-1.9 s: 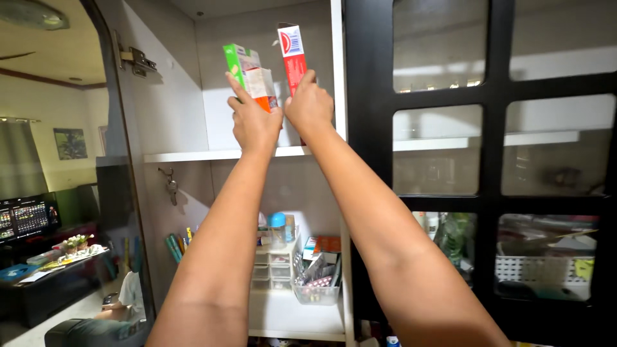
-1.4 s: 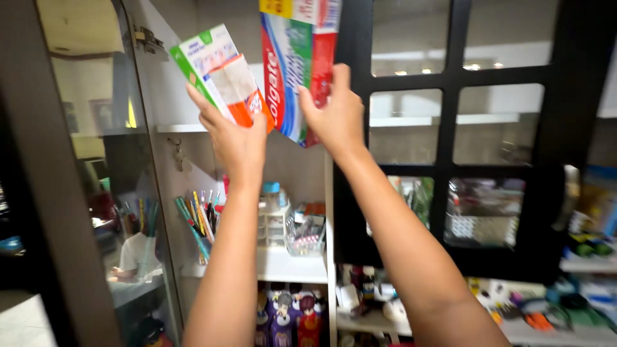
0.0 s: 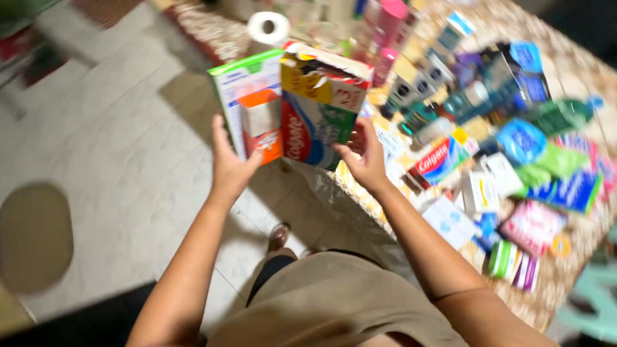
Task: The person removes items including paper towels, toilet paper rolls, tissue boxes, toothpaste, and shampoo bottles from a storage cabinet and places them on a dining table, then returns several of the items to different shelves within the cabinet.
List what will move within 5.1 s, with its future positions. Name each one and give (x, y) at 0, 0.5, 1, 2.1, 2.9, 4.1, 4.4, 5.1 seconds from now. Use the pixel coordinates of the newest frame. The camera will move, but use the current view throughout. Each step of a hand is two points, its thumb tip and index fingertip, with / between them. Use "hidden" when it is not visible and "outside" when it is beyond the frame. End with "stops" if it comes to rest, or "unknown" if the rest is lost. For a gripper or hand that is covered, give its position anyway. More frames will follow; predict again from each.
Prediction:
large Colgate toothpaste box: (323, 108) (372, 165) (460, 164) (464, 142) (446, 142) stops
flat green and white box: (246, 94) (347, 109) (407, 135) (409, 123) (407, 110) (588, 191) stops
small orange and white box: (261, 126) (336, 132) (394, 154) (402, 142) (393, 125) (509, 178) (517, 179) (539, 269)
pink Calla soap pack: (532, 227) (532, 227) (532, 227) (532, 227) (532, 227) (532, 227) (532, 227) (551, 231)
left hand: (260, 149)/(220, 110) (321, 144)/(323, 110) (378, 163)/(381, 133) (385, 155)/(384, 125) (376, 134)/(382, 108) (510, 182)/(508, 174) (512, 180)/(509, 171) (538, 248)/(546, 239)
right hand: (338, 145)/(347, 118) (372, 194)/(389, 184) (460, 175)/(475, 184) (460, 144)/(479, 156) (441, 147)/(464, 158) (607, 199)/outside (584, 199)/outside (551, 274)/(560, 277)

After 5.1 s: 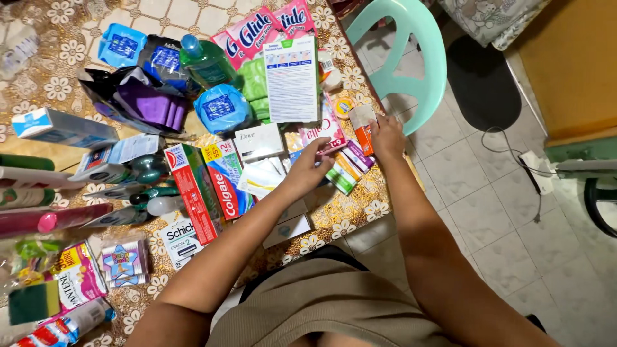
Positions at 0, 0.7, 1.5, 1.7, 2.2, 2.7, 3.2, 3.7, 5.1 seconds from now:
small orange and white box: (364, 127) (356, 126) (374, 143) stops
left hand: (333, 160)/(330, 139) (322, 174)/(317, 151) (319, 207)/(326, 178) (342, 245)/(356, 223) outside unknown
right hand: (371, 122)/(377, 112) (349, 136)/(359, 108) (347, 200)/(355, 179) (377, 245)/(393, 224) outside unknown

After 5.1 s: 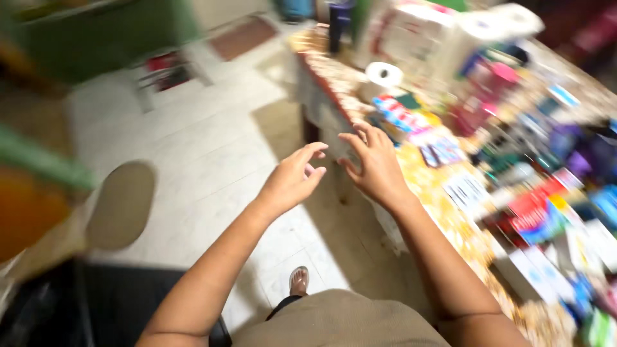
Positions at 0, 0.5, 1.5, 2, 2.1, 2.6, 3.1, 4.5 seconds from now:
Kitchen Mate paper towel pack: (482, 43) (482, 43) (482, 43) (491, 31) (492, 33) (501, 12) (528, 19) outside
left hand: (323, 174)/(324, 148) (363, 156)/(381, 124) (456, 82)/(465, 72) (479, 48)/(494, 12) (481, 50)/(492, 17) (484, 34)/outside (457, 44)/(472, 33) (597, 346)/outside
right hand: (344, 166)/(344, 139) (401, 153)/(414, 130) (462, 83)/(474, 64) (482, 46)/(498, 26) (482, 53)/(501, 33) (490, 33)/(509, 29) (544, 50)/(567, 42) outside

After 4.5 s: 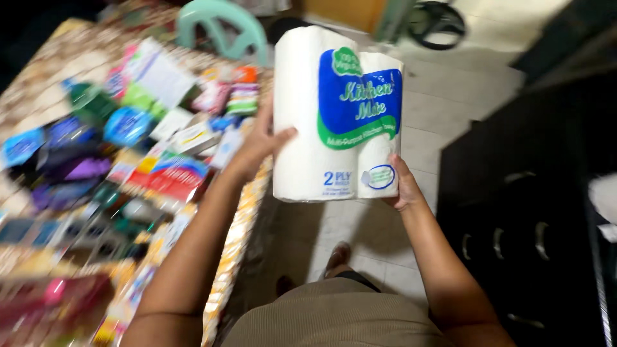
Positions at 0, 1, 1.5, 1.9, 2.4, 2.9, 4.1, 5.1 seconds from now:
Kitchen Mate paper towel pack: (337, 116) outside hidden hidden hidden hidden hidden hidden
left hand: (296, 131)/(279, 91) outside unknown
right hand: (393, 156)/(371, 151) outside unknown

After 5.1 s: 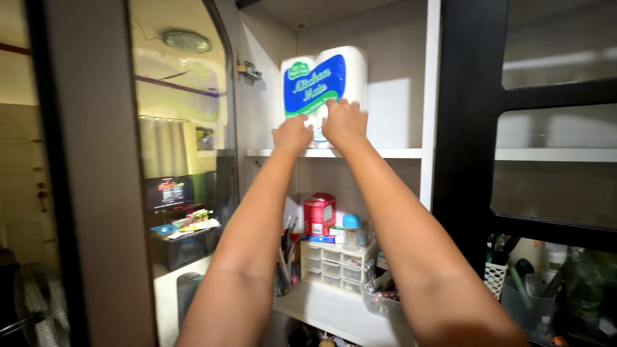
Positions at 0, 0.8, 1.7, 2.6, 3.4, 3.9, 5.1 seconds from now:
Kitchen Mate paper towel pack: (323, 96) (231, 126) stops
left hand: (310, 129)/(305, 120) (386, 291)/(356, 240) unknown
right hand: (324, 124)/(330, 109) (414, 289)/(431, 240) unknown

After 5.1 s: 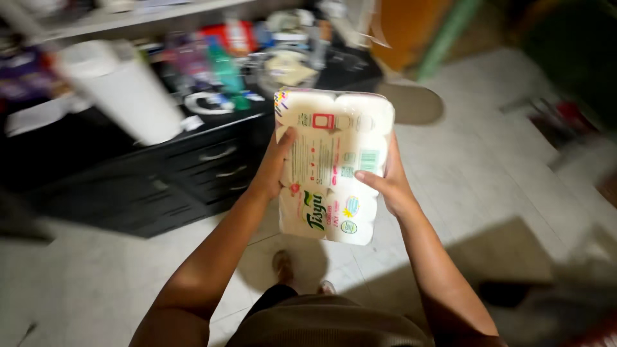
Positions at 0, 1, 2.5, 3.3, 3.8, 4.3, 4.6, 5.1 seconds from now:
Tisyu toilet paper pack: (333, 166) outside hidden hidden hidden hidden hidden hidden
left hand: (290, 132)/(299, 118) outside unknown
right hand: (358, 176)/(379, 120) outside outside unknown

